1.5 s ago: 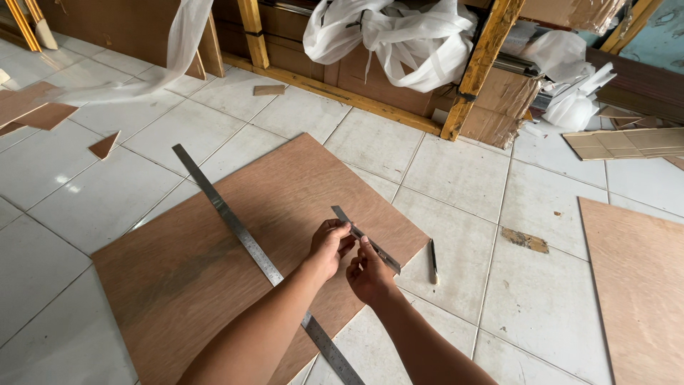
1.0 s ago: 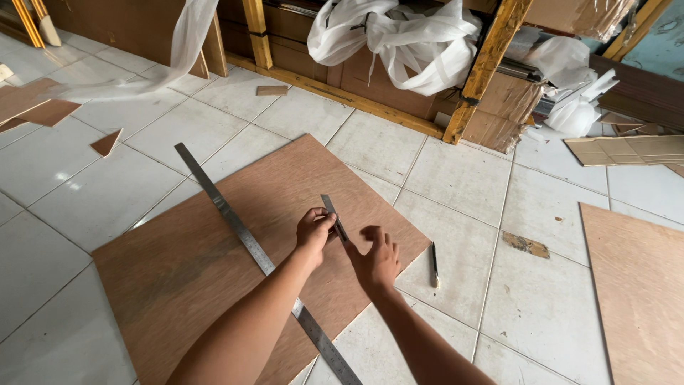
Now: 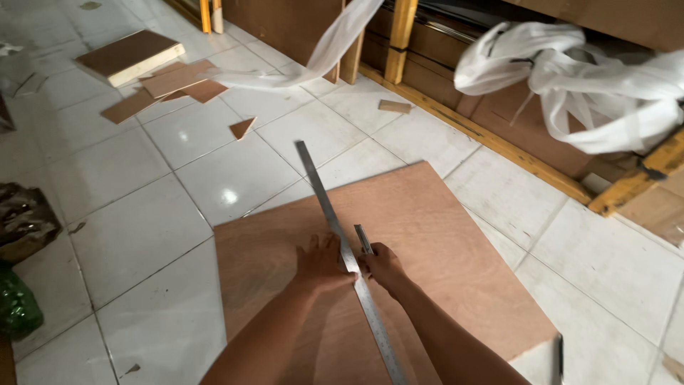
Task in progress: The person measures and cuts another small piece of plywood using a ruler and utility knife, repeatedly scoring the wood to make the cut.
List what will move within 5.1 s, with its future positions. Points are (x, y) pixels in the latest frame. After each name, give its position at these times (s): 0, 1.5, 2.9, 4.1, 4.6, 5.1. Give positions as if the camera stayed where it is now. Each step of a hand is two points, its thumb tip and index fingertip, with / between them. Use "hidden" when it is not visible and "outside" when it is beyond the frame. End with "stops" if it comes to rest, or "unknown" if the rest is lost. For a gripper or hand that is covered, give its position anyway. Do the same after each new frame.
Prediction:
long steel ruler: (351, 263) (342, 249) (351, 268) (365, 300) (372, 306) (371, 316)
metal utility knife: (364, 244) (333, 200) (359, 271) (378, 308) (383, 312) (390, 338)
left hand: (360, 276)/(339, 240) (352, 284)/(338, 240) (357, 283)/(338, 245) (370, 318)/(349, 269) (388, 359)/(367, 304) (382, 352)/(363, 302)
right hand: (365, 256)/(365, 253) (343, 216)/(344, 217) (365, 293)/(370, 298) (384, 331)/(387, 332) (393, 340)/(395, 340) (396, 367)/(400, 367)

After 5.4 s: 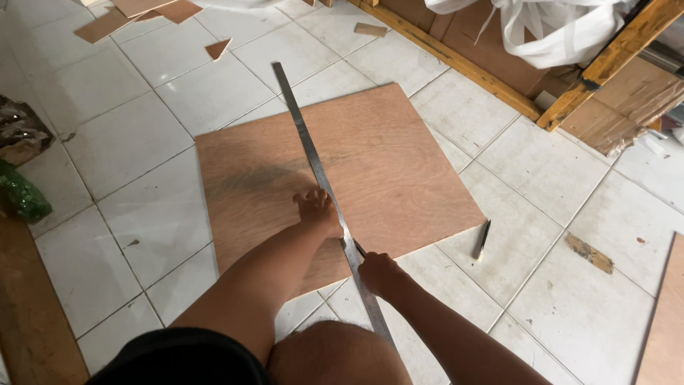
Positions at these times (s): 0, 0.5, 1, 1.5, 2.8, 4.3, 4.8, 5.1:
long steel ruler: (335, 209) (333, 213) (300, 197) (287, 176) (284, 158) (287, 191) stops
metal utility knife: (361, 251) (374, 286) (371, 207) (319, 149) (306, 119) (332, 177) (336, 189) (330, 174)
left hand: (337, 232)/(326, 198) (338, 232)/(325, 202) (323, 227)/(314, 207) (292, 153)/(289, 132) (298, 164)/(283, 131) (312, 195)/(306, 170) (323, 213)/(316, 197) (325, 201)/(311, 178)
right hand: (363, 271)/(367, 274) (386, 309)/(388, 308) (369, 218)/(362, 226) (319, 160)/(321, 168) (313, 134)/(318, 131) (342, 198)/(344, 197) (341, 207)/(345, 209) (337, 198)/(344, 190)

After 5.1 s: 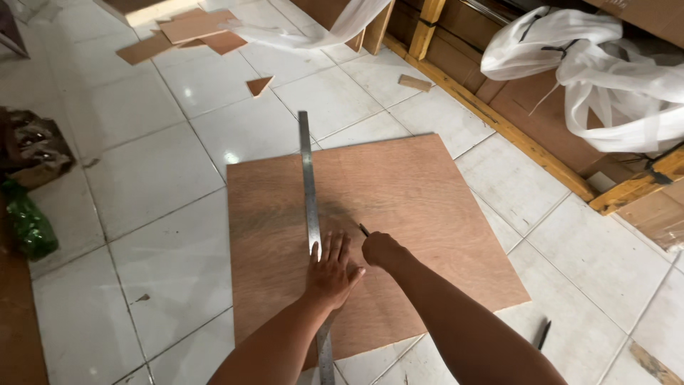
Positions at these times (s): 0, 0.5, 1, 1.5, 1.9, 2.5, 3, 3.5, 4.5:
metal utility knife: (366, 232) (369, 236) (369, 237) (379, 272) (392, 314) (415, 371) (468, 244) (537, 248) hidden
plywood sheet with dark stain: (347, 235) (347, 235) (347, 235) (347, 235) (347, 235) (347, 235) (347, 235) (347, 235) (369, 206)
left hand: (364, 271)/(349, 240) (366, 271)/(350, 239) (366, 270)/(349, 239) (361, 269)/(346, 238) (361, 266)/(345, 236) (368, 270)/(346, 231) (421, 255)/(408, 241) (522, 217)/(511, 200) (382, 214)/(366, 207)
right hand: (371, 261)/(378, 251) (375, 265)/(377, 268) (379, 265)/(381, 264) (389, 303)/(390, 303) (403, 342)/(407, 345) outside (480, 256)/(475, 248) (538, 260)/(538, 258) (511, 175)/(510, 198)

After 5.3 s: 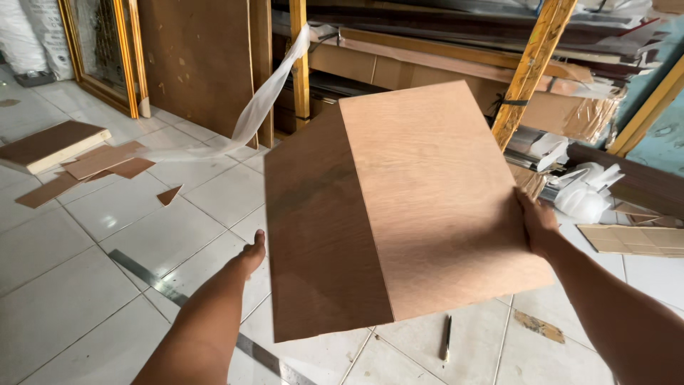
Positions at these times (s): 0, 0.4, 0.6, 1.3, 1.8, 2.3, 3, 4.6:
plywood sheet with dark stain: (331, 225) (360, 222) (342, 224) (330, 209) (305, 219) (344, 243) (341, 262) (357, 273)
plain plywood panel: hidden hidden hidden hidden (437, 156) (506, 218) (489, 217) (478, 232)
left hand: (261, 226)/(248, 250) (296, 240)/(304, 269) (298, 226)/(305, 249) (250, 210)/(239, 246) (257, 211)/(248, 249) (305, 226)/(291, 260) (299, 239)/(279, 271) (318, 252)/(300, 282)
right hand: (517, 183)/(524, 201) (475, 191)/(481, 209) (475, 184)/(479, 202) (500, 198)/(514, 213) (480, 166)/(494, 182) (524, 195)/(545, 199) (492, 222)/(511, 216) (541, 301)/(559, 298)

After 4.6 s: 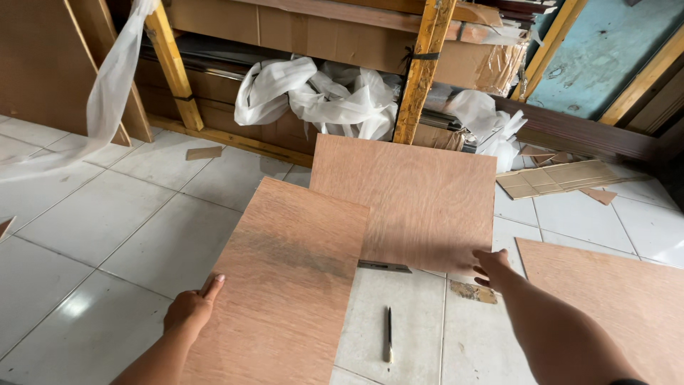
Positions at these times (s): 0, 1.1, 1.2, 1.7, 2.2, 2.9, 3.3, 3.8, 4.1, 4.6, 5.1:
long steel ruler: outside outside outside outside outside outside outside outside outside (270, 326) (323, 326)
plywood sheet with dark stain: (280, 283) (301, 279) (293, 284) (113, 301) (172, 356) (123, 343) (156, 374) (144, 368) stops
plain plywood panel: (406, 203) (402, 173) stops
left hand: (224, 272)/(207, 315) (243, 261)/(235, 305) (231, 268)/(229, 312) (85, 320)/(138, 349) (157, 263)/(145, 291) (228, 318)/(239, 348) outside outside outside outside/(219, 380) (238, 369)/(231, 356)
right hand: (473, 263)/(487, 255) (415, 223)/(411, 234) (379, 227)/(370, 247) (287, 246)/(283, 260) (311, 232)/(335, 207) (277, 269)/(291, 250) (296, 319)/(293, 299) (253, 360)/(245, 346) (186, 384)/(205, 370) (306, 297)/(325, 298) (390, 295)/(386, 284)

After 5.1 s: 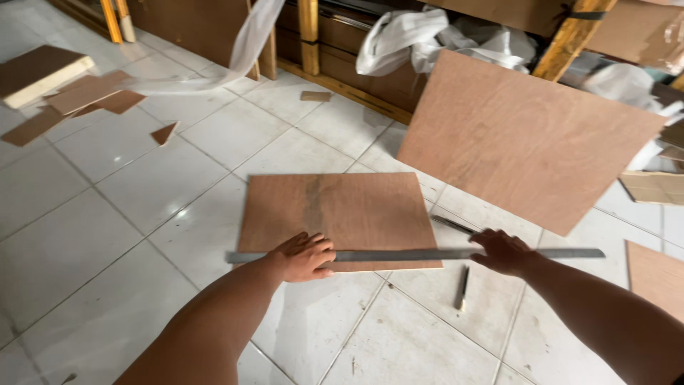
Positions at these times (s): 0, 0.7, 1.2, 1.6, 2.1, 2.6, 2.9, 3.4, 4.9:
long steel ruler: (415, 255) (400, 252) (384, 252) (370, 250) (380, 250) (377, 251) (378, 250) (383, 258) (387, 258)
black pen with pale end: (463, 289) (425, 231) (404, 228) (412, 231) (411, 232) (418, 231) (420, 231) (403, 217) (406, 238)
left hand: (331, 272)/(325, 262) (328, 275)/(319, 246) (195, 277)/(175, 289) (215, 257)/(188, 274) (214, 259)/(188, 275) (218, 257)/(190, 275) stops
right hand: (470, 255)/(466, 245) (423, 240)/(423, 232) (417, 262)/(401, 244) (430, 262)/(408, 250) (428, 259)/(407, 248) (428, 262)/(411, 247) (427, 262)/(413, 246) (407, 216)/(397, 209) (387, 247)/(390, 249)

